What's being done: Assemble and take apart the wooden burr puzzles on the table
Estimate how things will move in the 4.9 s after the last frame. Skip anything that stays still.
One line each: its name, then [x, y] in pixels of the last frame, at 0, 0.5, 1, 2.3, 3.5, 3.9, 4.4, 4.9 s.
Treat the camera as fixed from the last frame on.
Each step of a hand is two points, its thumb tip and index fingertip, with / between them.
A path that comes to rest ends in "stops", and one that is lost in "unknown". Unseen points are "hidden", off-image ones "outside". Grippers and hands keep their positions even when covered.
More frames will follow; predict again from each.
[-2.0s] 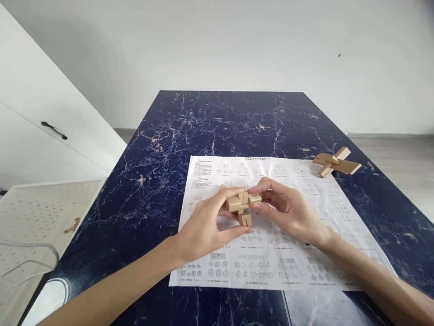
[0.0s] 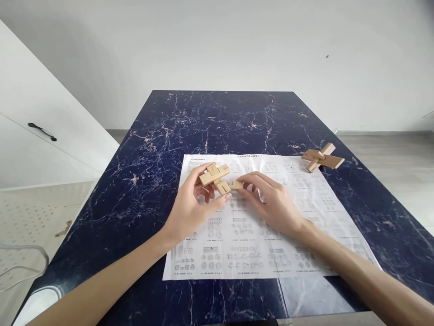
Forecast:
chunky wooden burr puzzle: [216, 178] [224, 186] [226, 191] [236, 207] [252, 195] [303, 205] [260, 235] [252, 238]
left hand: [230, 195]/[218, 168] [231, 203]/[225, 172] [231, 206]/[229, 177] [244, 241]/[248, 195] [240, 221]/[232, 175] [234, 210]/[235, 196] [259, 280]/[255, 207] [263, 285]/[240, 232]
right hand: [240, 190]/[235, 184] [244, 191]/[237, 185] [244, 193]/[235, 188] [246, 207]/[253, 214] [260, 190]/[273, 217] [310, 199]/[320, 233] [271, 244]/[282, 258] [263, 247]/[278, 267]

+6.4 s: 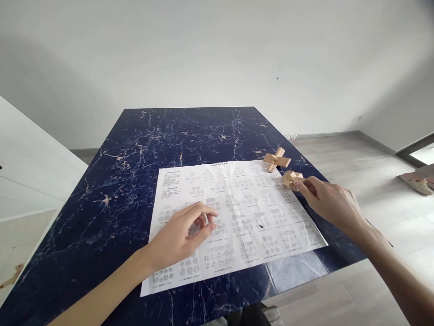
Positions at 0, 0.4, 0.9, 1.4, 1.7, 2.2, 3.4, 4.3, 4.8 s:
left hand: [213, 226]/[217, 221] [202, 208]/[205, 209] [177, 190]/[170, 204] [175, 187]/[167, 201] [174, 186]/[166, 200] [173, 183]/[165, 198] [173, 187]/[167, 200] [173, 189]/[167, 203] [170, 185]/[163, 201]
right hand: [296, 184]/[309, 196] [288, 219]/[295, 232] [278, 224]/[286, 245] [279, 219]/[286, 241] [279, 217]/[275, 231] [279, 213]/[272, 220] [274, 219]/[270, 228] stops

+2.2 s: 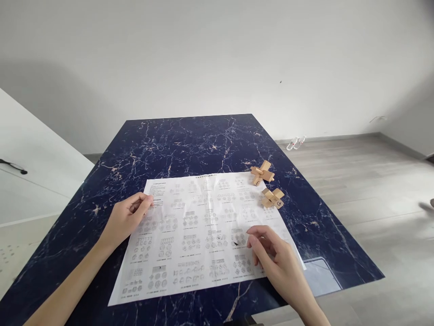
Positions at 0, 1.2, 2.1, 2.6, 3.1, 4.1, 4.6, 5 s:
slotted wooden plank marked 1: [262, 174] [262, 174] [262, 174] [262, 174] [262, 174] [191, 214] [192, 220] [191, 221]
slotted wooden plank marked 2: [260, 171] [260, 171] [260, 171] [260, 171] [260, 171] [198, 211] [199, 218] [199, 219]
slotted wooden plank marked 3: [262, 173] [262, 173] [262, 173] [262, 173] [262, 173] [196, 216] [196, 222] [196, 223]
left hand: [154, 199]/[147, 213] [154, 204]/[150, 214] [154, 205]/[150, 217] [151, 202]/[145, 216] [139, 190]/[138, 203] [195, 248]/[192, 191] [204, 250]/[202, 198] [203, 252]/[201, 200]
right hand: [250, 236]/[247, 241] [247, 242]/[244, 249] [246, 242]/[244, 249] [244, 241]/[244, 249] [281, 172]/[283, 176] [204, 204]/[206, 213] [203, 211]/[206, 218] [203, 212]/[206, 219]

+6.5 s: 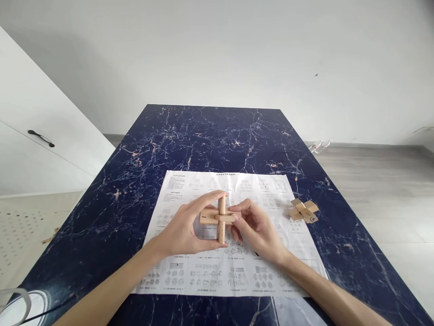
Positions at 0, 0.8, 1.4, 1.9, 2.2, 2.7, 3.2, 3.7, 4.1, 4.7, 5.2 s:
slotted wooden plank marked 1: [216, 216] [217, 220] [217, 219] [217, 218] [217, 221] [216, 211] [211, 226] [208, 224] [211, 219] [218, 212] [219, 210]
slotted wooden plank marked 2: [227, 218] [228, 220] [228, 221] [229, 220] [230, 224] [230, 213] [226, 229] [223, 226] [216, 218] [217, 217] [219, 213]
slotted wooden plank marked 3: [222, 220] [223, 222] [223, 222] [224, 221] [223, 225] [222, 219] [218, 230] [215, 228] [214, 221] [220, 223] [220, 223]
left hand: [227, 249]/[226, 193] [222, 233]/[227, 196] [226, 249]/[228, 195] [227, 249]/[228, 191] [227, 250]/[231, 193] [225, 265]/[230, 205] [221, 274]/[231, 204] [223, 270]/[230, 200] [224, 250]/[223, 199] [229, 252]/[225, 204] [228, 252]/[223, 207]
right hand: [233, 216]/[231, 217] [234, 213]/[230, 216] [232, 215]/[231, 217] [234, 215]/[231, 217] [236, 218]/[233, 220] [232, 217]/[228, 217] [232, 235]/[232, 229] [229, 232]/[229, 228] [228, 227]/[226, 218] [232, 221]/[227, 221] [234, 216]/[230, 216]

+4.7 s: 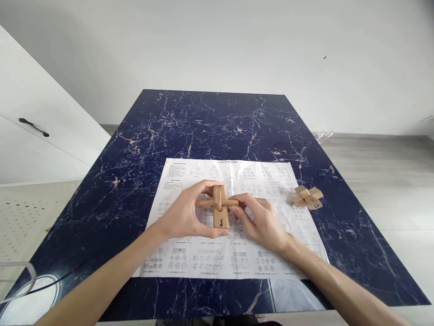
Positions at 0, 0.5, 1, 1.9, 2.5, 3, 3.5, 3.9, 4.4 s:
slotted wooden plank marked 1: [218, 199] [219, 197] [217, 196] [219, 192] [217, 190] [217, 190] [228, 186] [243, 171] [224, 186]
slotted wooden plank marked 2: [218, 204] [220, 200] [219, 198] [221, 197] [220, 194] [220, 194] [214, 190] [206, 177] [202, 174]
slotted wooden plank marked 3: [220, 209] [221, 210] [219, 209] [219, 208] [219, 204] [219, 204] [217, 200] [207, 184] [205, 182]
left hand: [230, 237]/[226, 190] [230, 237]/[224, 194] [226, 237]/[223, 197] [227, 237]/[227, 192] [226, 230]/[225, 186] [227, 230]/[224, 189] [224, 223]/[219, 179] [218, 199]/[208, 169] [218, 195]/[203, 167]
right hand: [233, 207]/[228, 207] [235, 202]/[231, 202] [233, 204]/[234, 198] [224, 214]/[234, 198] [226, 211]/[236, 200] [228, 209]/[242, 207] [233, 204]/[248, 202] [244, 189]/[255, 184] [236, 195]/[232, 188]

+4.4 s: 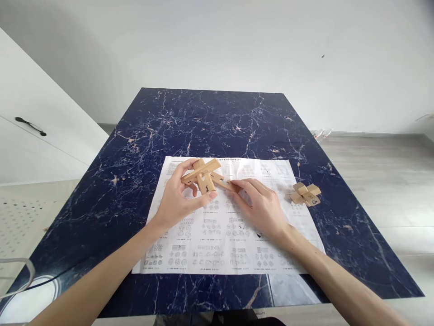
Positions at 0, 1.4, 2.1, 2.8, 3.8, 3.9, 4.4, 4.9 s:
slotted wooden plank marked 2: [201, 171] [224, 187] [213, 198] [208, 194] [210, 193] [207, 190] [207, 189] [214, 206]
slotted wooden plank marked 3: [204, 178] [225, 189] [220, 200] [222, 197] [225, 206] [226, 205] [238, 182] [234, 182]
left hand: [217, 192]/[202, 164] [226, 210]/[217, 169] [225, 202]/[223, 190] [221, 198]/[219, 189] [220, 193]/[216, 201] [215, 187]/[211, 197] [212, 193]/[208, 191] [220, 205]/[212, 208]
right hand: [234, 191]/[231, 185] [229, 203]/[234, 214] [231, 203]/[235, 215] [236, 199]/[239, 211] [225, 209]/[227, 211] [228, 206]/[230, 209] [244, 182]/[245, 192] [241, 184]/[238, 185]

